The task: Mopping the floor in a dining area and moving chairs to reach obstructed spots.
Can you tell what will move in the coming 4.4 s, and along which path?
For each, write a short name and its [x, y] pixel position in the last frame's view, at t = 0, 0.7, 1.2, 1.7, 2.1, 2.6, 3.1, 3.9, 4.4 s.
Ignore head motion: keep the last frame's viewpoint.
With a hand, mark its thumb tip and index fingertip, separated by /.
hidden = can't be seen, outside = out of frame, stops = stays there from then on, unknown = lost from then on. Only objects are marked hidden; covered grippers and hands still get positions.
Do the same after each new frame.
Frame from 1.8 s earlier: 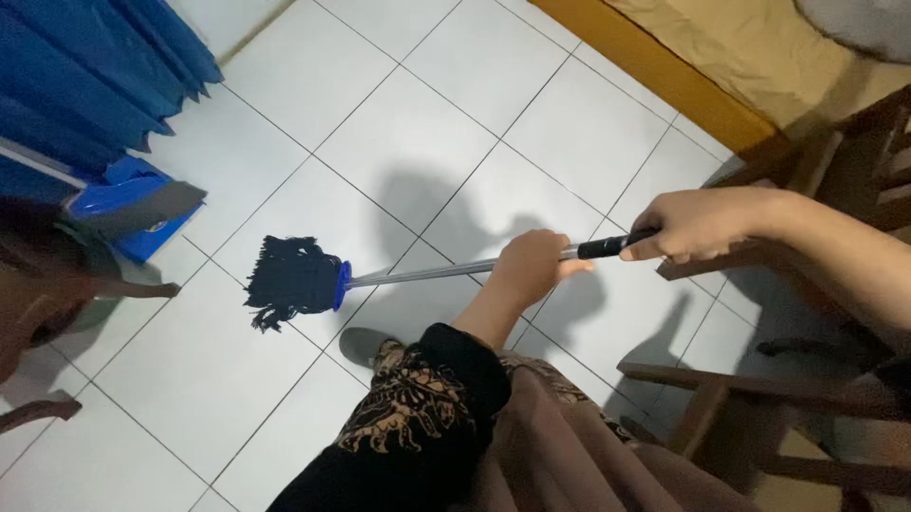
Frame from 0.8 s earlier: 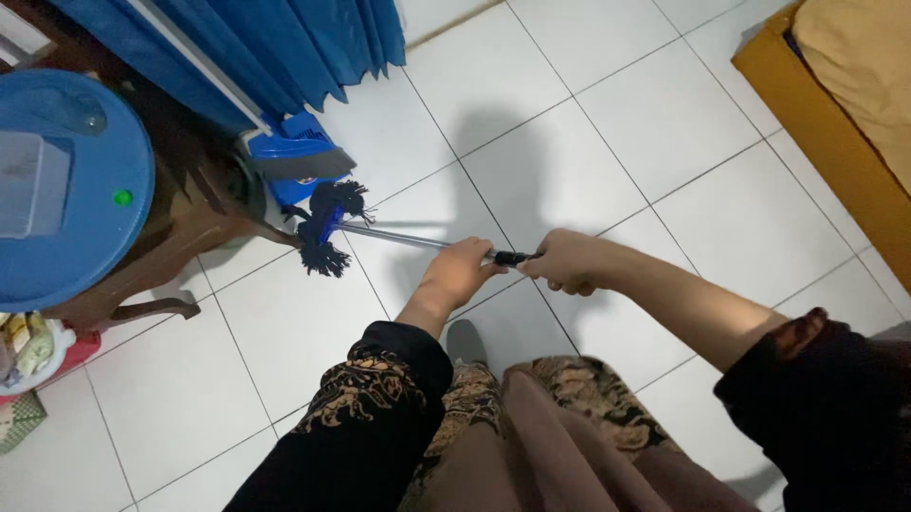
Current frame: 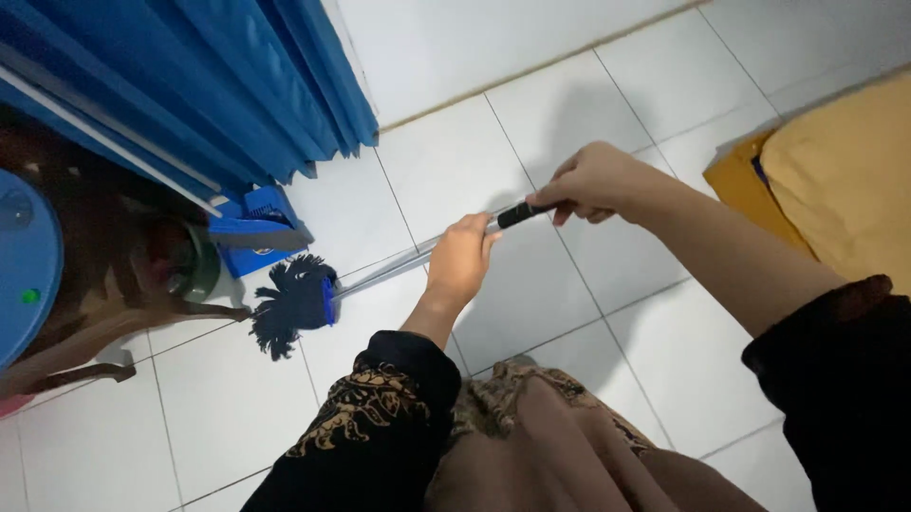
mop with dark strings and silver handle: [410, 262] [439, 162] [428, 104] [442, 66] [441, 60] [439, 54] [455, 89] stops
left hand: [496, 233]/[488, 217] [490, 70]/[477, 72] [459, 18]/[446, 33] outside outside outside [489, 31]/[460, 46] [541, 197]/[523, 227] [717, 358]/[726, 400]
right hand: [534, 201]/[552, 209] outside/[512, 11] outside outside outside outside outside [499, 168]/[472, 153] [653, 349]/[589, 345]

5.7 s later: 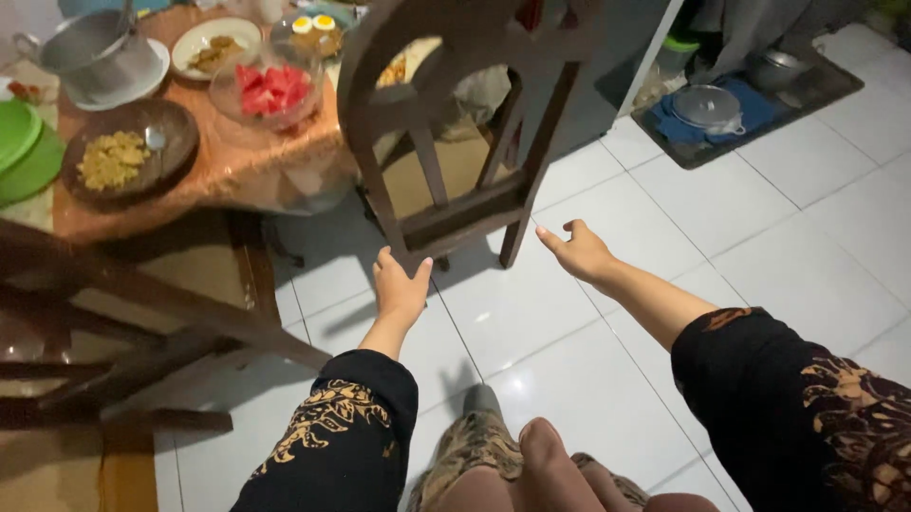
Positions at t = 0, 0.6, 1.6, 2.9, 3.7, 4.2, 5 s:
wooden chair with tan seat: [455, 142] [455, 142] [399, 184] [472, 227] [523, 255] [563, 258] [687, 230]
left hand: [428, 262]/[384, 247] [377, 171]/[341, 174] [283, 196]/[269, 198] [331, 242]/[314, 245] [379, 294]/[378, 275] [426, 270]/[418, 247] [634, 175]/[620, 147]
right hand: [539, 231]/[570, 229] [535, 135]/[579, 123] [516, 76]/[513, 90] [632, 189]/[630, 187] [715, 240]/[714, 228] [800, 265]/[781, 240] outside

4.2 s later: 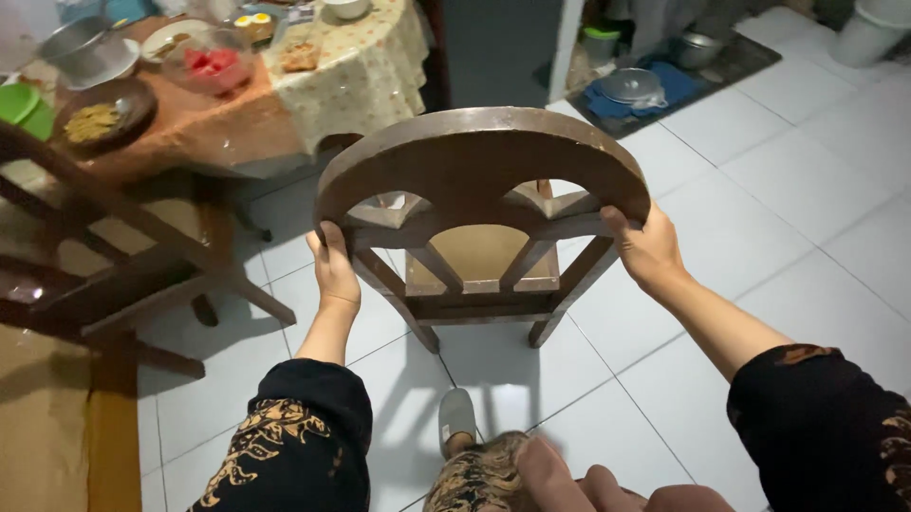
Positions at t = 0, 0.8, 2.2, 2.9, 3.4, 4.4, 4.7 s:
wooden chair with tan seat: [481, 242] [580, 204] [550, 165] [514, 140] [505, 132] [490, 74] [490, 74]
left hand: [324, 226]/[332, 218] [488, 148]/[481, 130] [505, 39]/[463, 38] [446, 99]/[411, 41] [413, 151]/[377, 98] [235, 360]/[150, 337] [155, 404]/[53, 398]
right hand: [602, 206]/[610, 197] [712, 163]/[747, 135] [620, 55]/[657, 48] [559, 19]/[589, 17] [540, 28]/outside [310, 268]/[314, 202] [233, 291]/[237, 223]

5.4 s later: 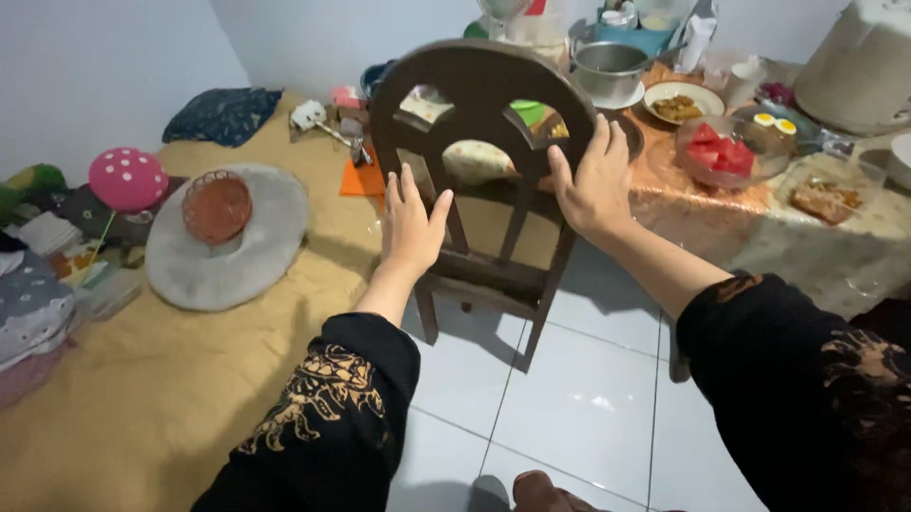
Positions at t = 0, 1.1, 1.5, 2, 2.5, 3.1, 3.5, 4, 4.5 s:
wooden chair with tan seat: [484, 199] [510, 182] [519, 195] [542, 250] [578, 290] [650, 361] [733, 442] outside outside
left hand: [449, 195]/[401, 164] [457, 83]/[447, 101] [466, 102]/[446, 113] [499, 162]/[475, 167] [546, 201]/[519, 209] [633, 257]/[586, 251] [726, 307]/[684, 285] outside/[902, 414] outside
right hand: [554, 152]/[606, 115] [612, 96]/[628, 119] [624, 114]/[639, 133] [664, 184]/[682, 209] [717, 234]/[738, 267] [830, 319]/[851, 366] outside outside outside

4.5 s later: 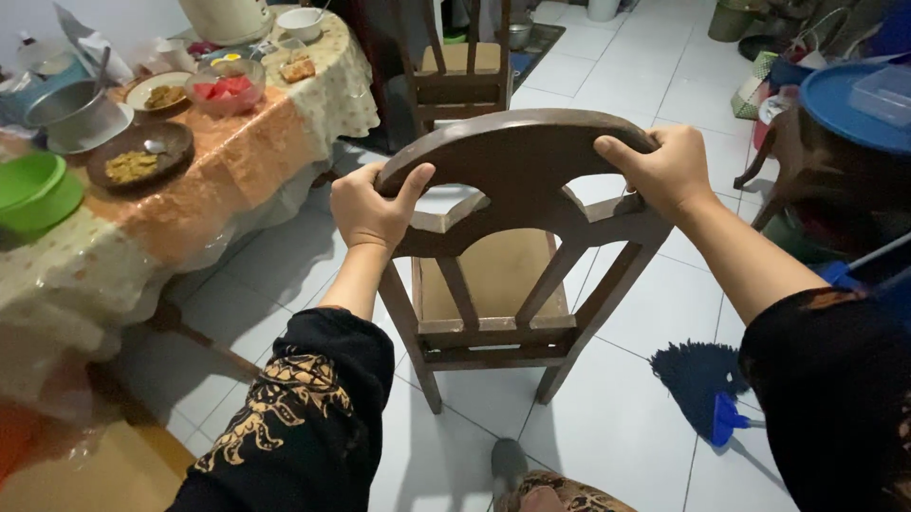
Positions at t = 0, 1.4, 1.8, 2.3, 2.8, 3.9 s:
wooden chair with tan seat: [505, 263] [552, 158] [565, 136] [591, 127] [614, 123] [628, 88]
left hand: [435, 166]/[400, 179] [510, 47]/[471, 71] [527, 21]/[489, 48] [571, 6]/[534, 33] [606, 13]/[573, 37] [659, 1]/[635, 5]
right hand: [596, 145]/[629, 176] [635, 46]/[665, 75] [646, 25]/[676, 51] [696, 2]/[712, 30] [734, 18]/[759, 35] [727, 32]/[750, 47]

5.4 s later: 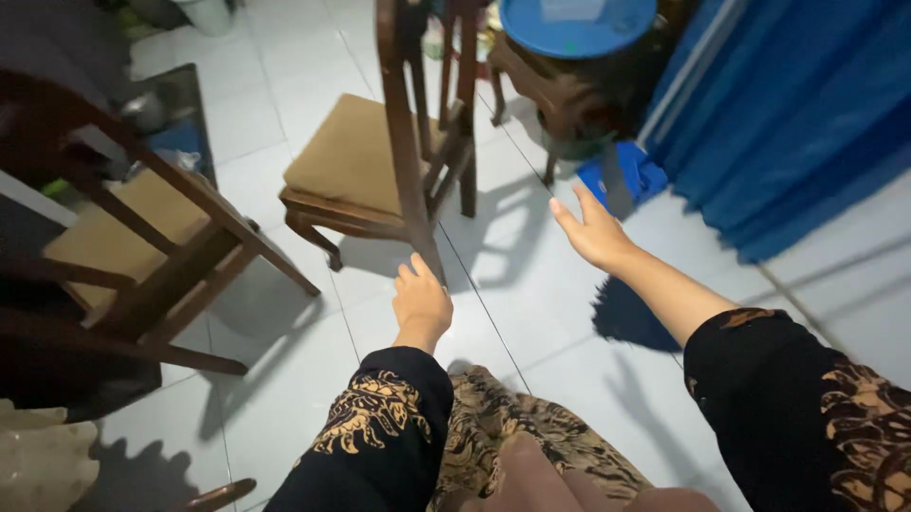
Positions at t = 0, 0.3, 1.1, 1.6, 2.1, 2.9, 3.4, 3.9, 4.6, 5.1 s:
mop with dark strings and silver handle: [636, 316] [636, 316] [636, 316] [769, 287] [764, 314] [612, 369] [508, 426] [427, 511] outside outside
left hand: [444, 292]/[411, 256] [490, 322]/[466, 279] [772, 346]/[752, 290] [861, 333]/[833, 282] outside/[884, 287] [809, 399]/[770, 372] [642, 463]/[619, 449] outside outside outside
right hand: [554, 205]/[578, 185] [622, 274]/[648, 254] outside outside outside outside [709, 452]/[723, 454] outside outside outside

